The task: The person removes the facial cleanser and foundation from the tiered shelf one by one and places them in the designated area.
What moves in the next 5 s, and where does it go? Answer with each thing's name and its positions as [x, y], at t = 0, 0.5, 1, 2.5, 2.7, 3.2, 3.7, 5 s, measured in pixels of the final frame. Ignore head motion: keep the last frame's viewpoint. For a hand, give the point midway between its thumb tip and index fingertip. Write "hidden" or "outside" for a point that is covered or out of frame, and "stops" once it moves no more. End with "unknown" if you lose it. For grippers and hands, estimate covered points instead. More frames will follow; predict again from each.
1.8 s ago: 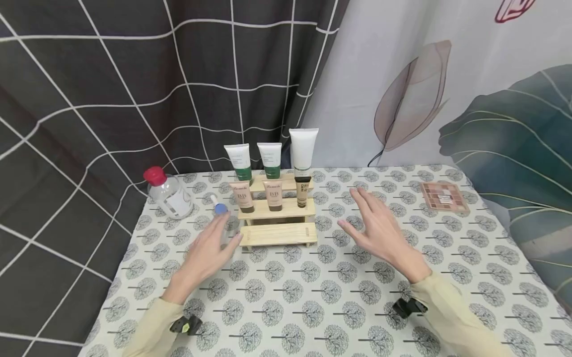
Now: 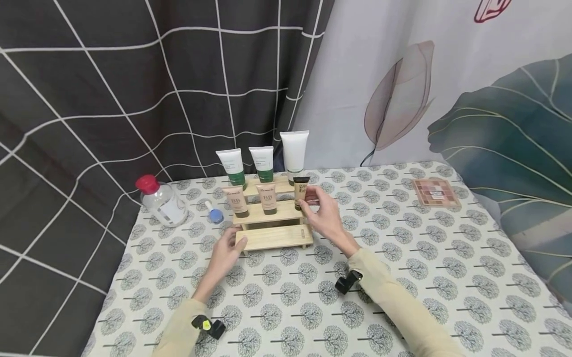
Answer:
slim gold foundation tube with black cap: [300, 192] [320, 193] [332, 207] [327, 233] stops
beige BB cream tube: [267, 199] [267, 199] [267, 199] [267, 199] [267, 199] [267, 199] [267, 199] [280, 194]
right hand: [304, 197] [325, 200] [336, 213] [334, 236] [337, 230] [328, 206] [294, 201] [285, 201]

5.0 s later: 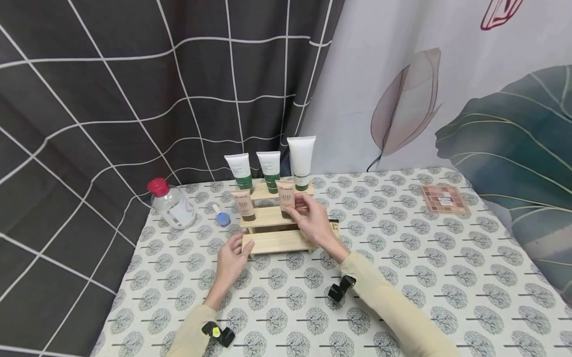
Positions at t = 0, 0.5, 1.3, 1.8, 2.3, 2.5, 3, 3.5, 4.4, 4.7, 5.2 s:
beige BB cream tube: [287, 198] [311, 196] [348, 208] [359, 221] [360, 233] [363, 235] stops
right hand: [291, 205] [314, 204] [355, 216] [368, 226] [369, 236] [371, 238] [375, 238] [367, 221] [295, 203] [269, 203] [249, 207]

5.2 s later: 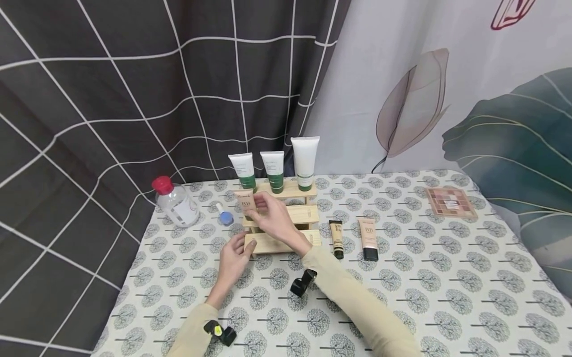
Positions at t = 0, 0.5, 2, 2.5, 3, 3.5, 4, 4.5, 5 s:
beige BB cream tube: [247, 204] [256, 200] [355, 206] [383, 216] [397, 229] [398, 237] stops
right hand: [252, 206] [261, 204] [361, 210] [391, 218] [406, 231] [408, 237] [413, 234] [390, 206] [351, 182]

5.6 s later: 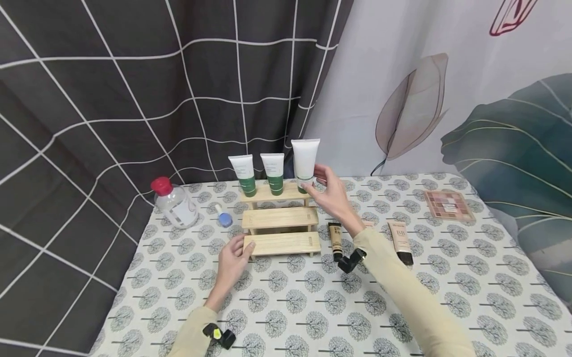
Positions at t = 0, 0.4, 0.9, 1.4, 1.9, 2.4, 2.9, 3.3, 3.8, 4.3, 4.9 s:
large white cleanser tube with green cap: [305, 165] [306, 164] [324, 159] [334, 172] [332, 189] [330, 195] [332, 199] stops
right hand: [312, 176] [310, 175] [326, 172] [339, 184] [338, 199] [336, 206] [341, 205] [341, 190] [324, 177] [294, 178] [281, 181]

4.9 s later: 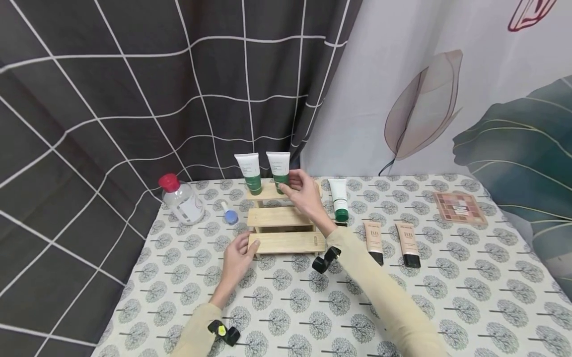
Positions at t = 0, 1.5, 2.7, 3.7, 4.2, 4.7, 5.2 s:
white and green cleanser tube: [280, 172] [342, 168] [368, 194] [367, 201] stops
right hand: [287, 180] [343, 178] [376, 201] [378, 198] [354, 182] [316, 179] [280, 180]

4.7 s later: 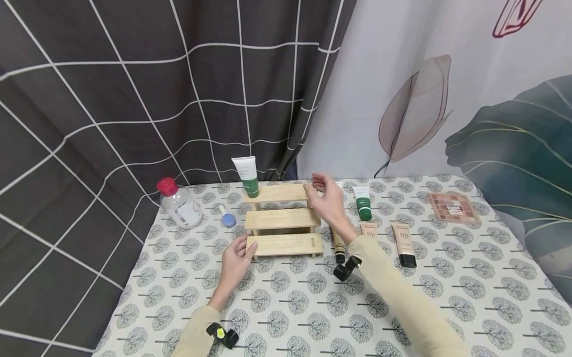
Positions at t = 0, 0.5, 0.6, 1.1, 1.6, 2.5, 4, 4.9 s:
white and green cleanser tube: [248, 177] [248, 177] [248, 177] [247, 175] [248, 175] [277, 165] [362, 168] [393, 187]
right hand: [312, 180] [276, 182] [271, 182] [257, 182] [252, 182] [279, 177] [365, 180] [400, 197]

